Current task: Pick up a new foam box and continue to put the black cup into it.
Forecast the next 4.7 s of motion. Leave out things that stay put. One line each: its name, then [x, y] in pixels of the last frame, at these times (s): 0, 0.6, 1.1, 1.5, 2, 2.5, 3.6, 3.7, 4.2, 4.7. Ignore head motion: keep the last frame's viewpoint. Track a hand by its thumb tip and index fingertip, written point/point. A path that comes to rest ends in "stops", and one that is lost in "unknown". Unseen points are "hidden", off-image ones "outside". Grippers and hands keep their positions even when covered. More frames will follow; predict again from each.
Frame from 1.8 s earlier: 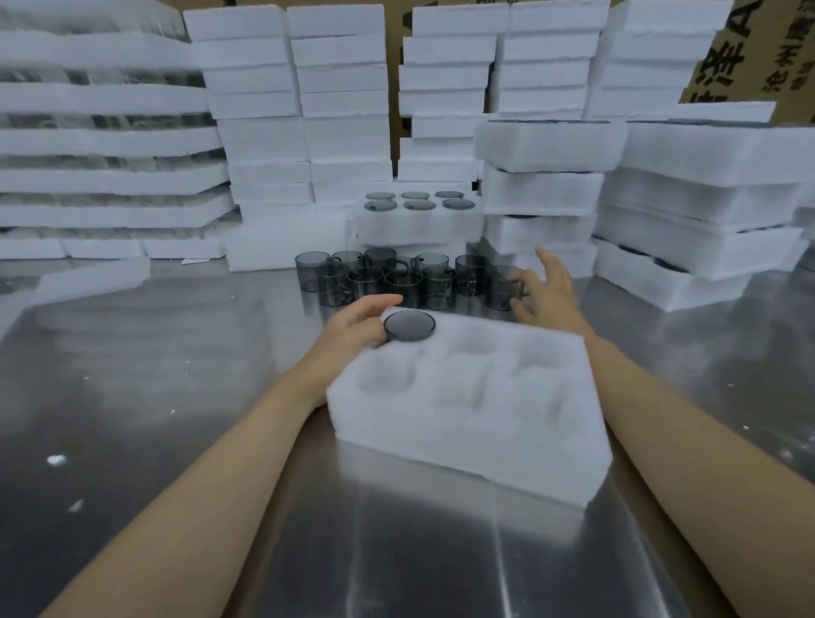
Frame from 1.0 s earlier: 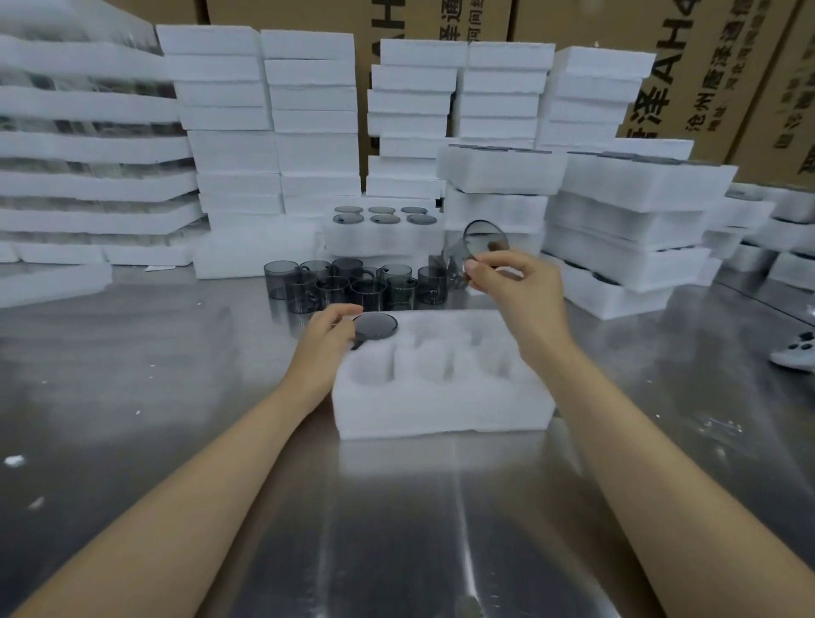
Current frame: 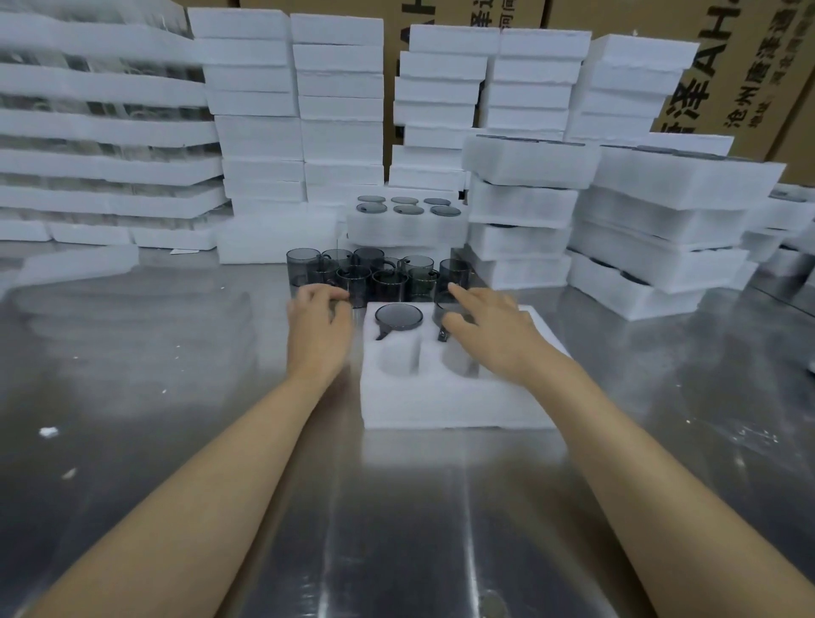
dark glass cup: [323, 283] [324, 278] [324, 273] [324, 268] [423, 282] [544, 275] [516, 309] [516, 309] [509, 309] [509, 314]
left hand: [336, 300]/[348, 292] [332, 300]/[319, 259] [323, 294]/[300, 281] [340, 282]/[306, 251] [426, 317]/[417, 235] [350, 287]/[370, 293] [316, 309]/[323, 295] [307, 309]/[312, 293] [306, 290]/[306, 269] [303, 274]/[302, 259]
right hand: [447, 313]/[448, 280] [449, 326]/[446, 294] [447, 315]/[445, 293] [452, 308]/[451, 282] [427, 315]/[423, 301] [554, 271]/[552, 279] [521, 298]/[506, 280] [529, 292]/[506, 283] [528, 289]/[509, 294] [530, 299]/[499, 291]

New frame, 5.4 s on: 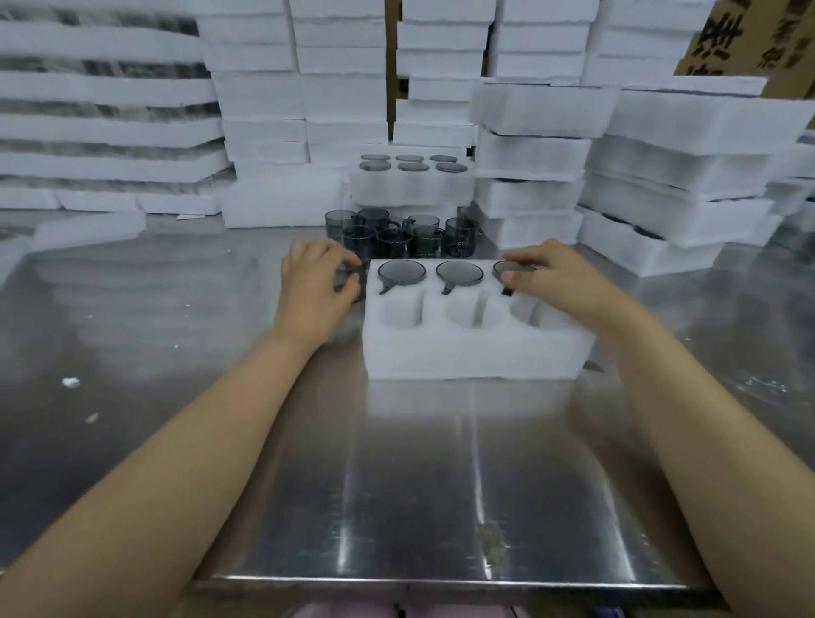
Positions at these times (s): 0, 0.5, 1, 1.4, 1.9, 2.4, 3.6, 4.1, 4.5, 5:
dark glass cup: [344, 275] [335, 245] [406, 240] [423, 239] [403, 277] [403, 292] [405, 295] [400, 302] [400, 312] [401, 313]
left hand: [353, 274]/[356, 262] [361, 251]/[298, 205] [426, 270]/[370, 175] [429, 281]/[401, 204] [393, 296]/[406, 253] [385, 303]/[401, 247] [386, 304]/[405, 253] [384, 286]/[400, 261] [392, 298]/[408, 267] [350, 264]/[353, 258]
right hand: [499, 271]/[496, 263] [506, 271]/[500, 244] [427, 283]/[404, 233] [429, 268]/[441, 266] [415, 286]/[427, 284] [416, 298]/[430, 300] [393, 306]/[390, 267] [383, 314]/[382, 269] [396, 385]/[385, 273] [389, 375]/[386, 270]

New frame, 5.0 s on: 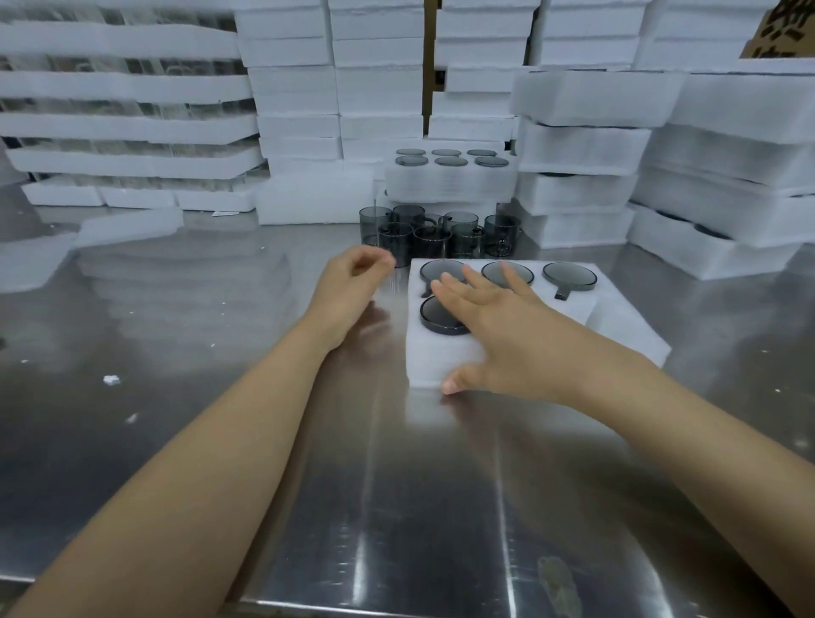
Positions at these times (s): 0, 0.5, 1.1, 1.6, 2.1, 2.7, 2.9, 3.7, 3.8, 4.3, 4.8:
dark glass cup: [396, 243] [396, 243] [377, 242] [500, 243] [534, 283] [529, 305] [526, 314] [523, 315] [523, 316] [522, 315] [482, 299]
dark glass cup: [430, 242] [430, 242] [430, 242] [430, 242] [430, 242] [430, 242] [430, 242] [430, 242] [430, 242] [411, 248] [501, 235]
left hand: [389, 262]/[391, 256] [396, 258]/[381, 223] [393, 255]/[366, 246] [479, 271]/[464, 173] [413, 235]/[435, 256] [398, 234]/[428, 251] [400, 234]/[429, 253] [393, 262]/[398, 245] [416, 254]/[411, 238] [405, 259]/[410, 253] [481, 246]/[494, 208]
right hand: [432, 382]/[430, 270] [400, 378]/[434, 248] [470, 272]/[451, 263] [470, 273]/[512, 205] [501, 276]/[527, 243] [496, 304]/[533, 285] [507, 327]/[525, 304] [521, 325]/[503, 303] [522, 325]/[504, 301] [522, 325]/[505, 299] [521, 292]/[552, 175]

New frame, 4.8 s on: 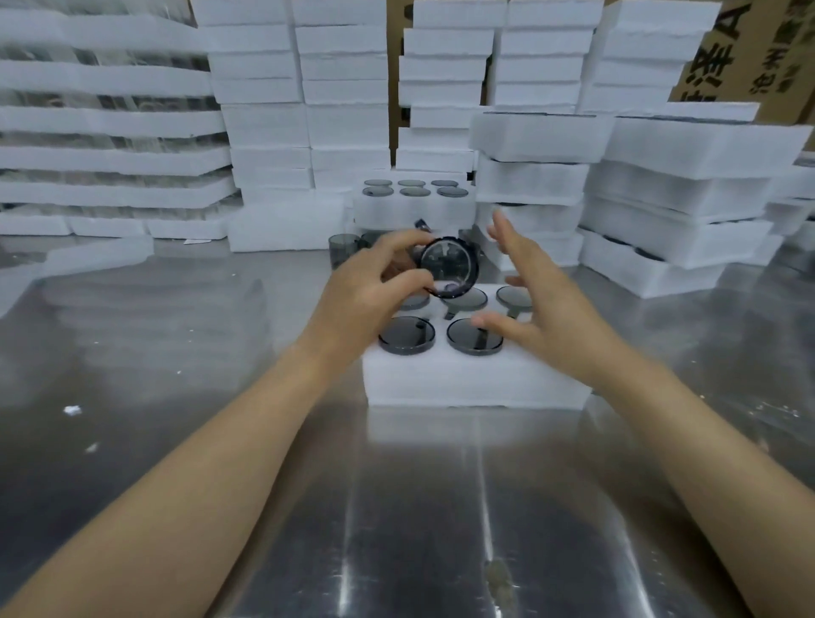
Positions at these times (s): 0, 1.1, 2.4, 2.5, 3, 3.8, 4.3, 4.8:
white foam tray: [474, 348] [474, 348] [441, 335] [441, 335] [441, 335] [440, 335] [449, 313] [444, 293]
dark glass cup: [413, 301] [413, 301] [413, 301] [413, 301] [413, 301] [370, 292] [385, 266] [382, 239]
dark glass cup: [465, 299] [465, 299] [465, 299] [465, 299] [465, 299] [424, 289] [444, 267] [444, 242]
dark glass cup: [516, 298] [516, 298] [516, 298] [516, 298] [516, 298] [475, 286] [503, 268] [507, 246]
dark glass cup: [406, 335] [406, 335] [406, 335] [406, 335] [406, 335] [373, 327] [381, 320] [374, 292]
dark glass cup: [475, 336] [475, 336] [475, 336] [475, 336] [475, 336] [437, 323] [449, 322] [441, 299]
dark glass cup: [446, 265] [528, 267] [499, 310] [500, 311] [497, 318] [500, 318] [517, 323] [512, 305]
left hand: [432, 274]/[441, 241] [384, 294]/[370, 255] [356, 280]/[357, 268] [356, 280]/[357, 267] [355, 280]/[356, 268] [360, 284]/[345, 313] [362, 267]/[360, 273] [378, 295]/[388, 279]
right hand: [469, 315]/[489, 212] [511, 271]/[524, 225] [504, 294]/[486, 278] [499, 306]/[485, 285] [492, 331]/[482, 305] [518, 292]/[524, 329] [524, 290]/[545, 301] [541, 270]/[535, 282]

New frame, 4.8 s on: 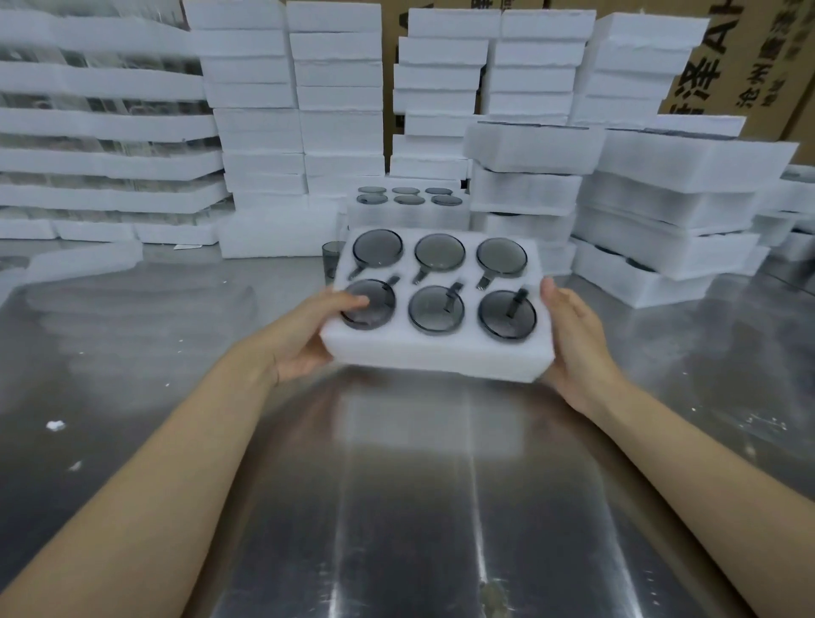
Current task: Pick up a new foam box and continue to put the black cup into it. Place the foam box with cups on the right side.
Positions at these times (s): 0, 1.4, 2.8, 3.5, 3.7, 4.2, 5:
white foam tray: [439, 303] [408, 179] stops
white foam tray: [279, 228] [279, 228] [243, 208] [442, 319] [435, 302] [407, 346] [429, 384]
dark glass cup: [377, 248] [362, 157] stops
dark glass cup: [439, 252] [397, 157] stops
dark glass cup: [502, 257] [430, 157] stops
dark glass cup: [368, 303] [368, 163] stops
dark glass cup: [436, 310] [408, 162] stops
dark glass cup: [507, 315] [445, 162] stops
left hand: [373, 306]/[382, 289] [274, 254]/[267, 225] [283, 245]/[271, 235] [379, 305]/[399, 267] [313, 276]/[312, 253] [316, 305]/[328, 303] [337, 312]/[348, 322]
right hand: [536, 281]/[529, 292] [475, 316]/[461, 328] [468, 321]/[457, 332] [513, 311]/[507, 325] [511, 305]/[499, 307] [464, 282]/[465, 265] [488, 281]/[475, 259]

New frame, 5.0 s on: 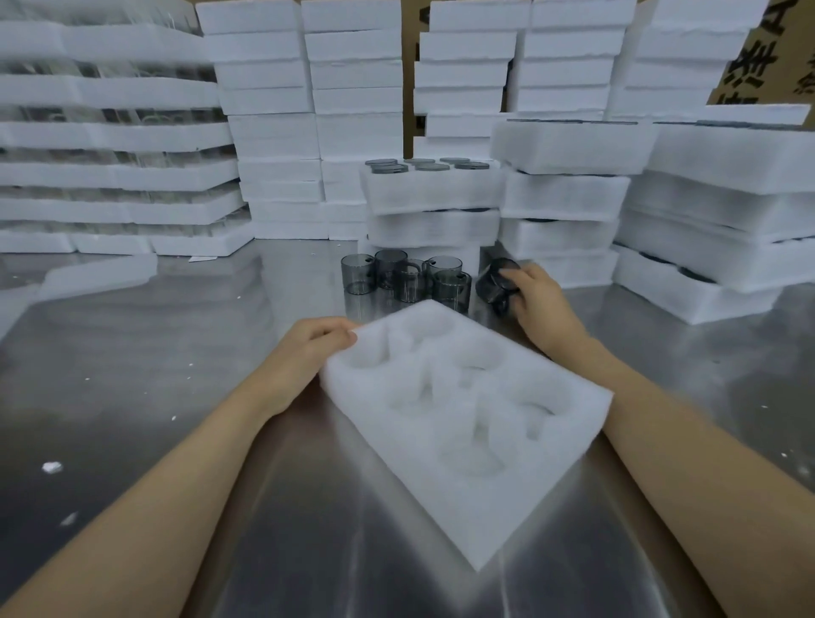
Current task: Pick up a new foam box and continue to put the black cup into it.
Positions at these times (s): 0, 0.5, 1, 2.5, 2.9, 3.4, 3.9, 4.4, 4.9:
white foam tray: [461, 418] [473, 396] [536, 384] [464, 409] [448, 411] [437, 402] [453, 356] [467, 351] [480, 353]
dark glass cup: [499, 285] [624, 235] [479, 289] [431, 328] [415, 322] [403, 320] [394, 309] [398, 307] [412, 308]
dark glass cup: [450, 291] [450, 291] [450, 291] [450, 291] [450, 291] [475, 293] [573, 280] [596, 264] [512, 238]
left hand: [357, 337]/[369, 347] [372, 333]/[381, 338] [438, 331]/[451, 310] [359, 331]/[378, 302] [368, 322]/[376, 289] [340, 356]/[380, 295] [357, 351]/[372, 289] [380, 350]/[386, 290] [400, 353]/[410, 291]
right hand: [522, 295]/[507, 271] [628, 262]/[626, 243] [491, 283]/[481, 286] [637, 319]/[617, 309] [490, 317]/[469, 297] [492, 301]/[488, 288] [576, 297]/[577, 283] [623, 258]/[603, 265] [496, 254]/[500, 261]

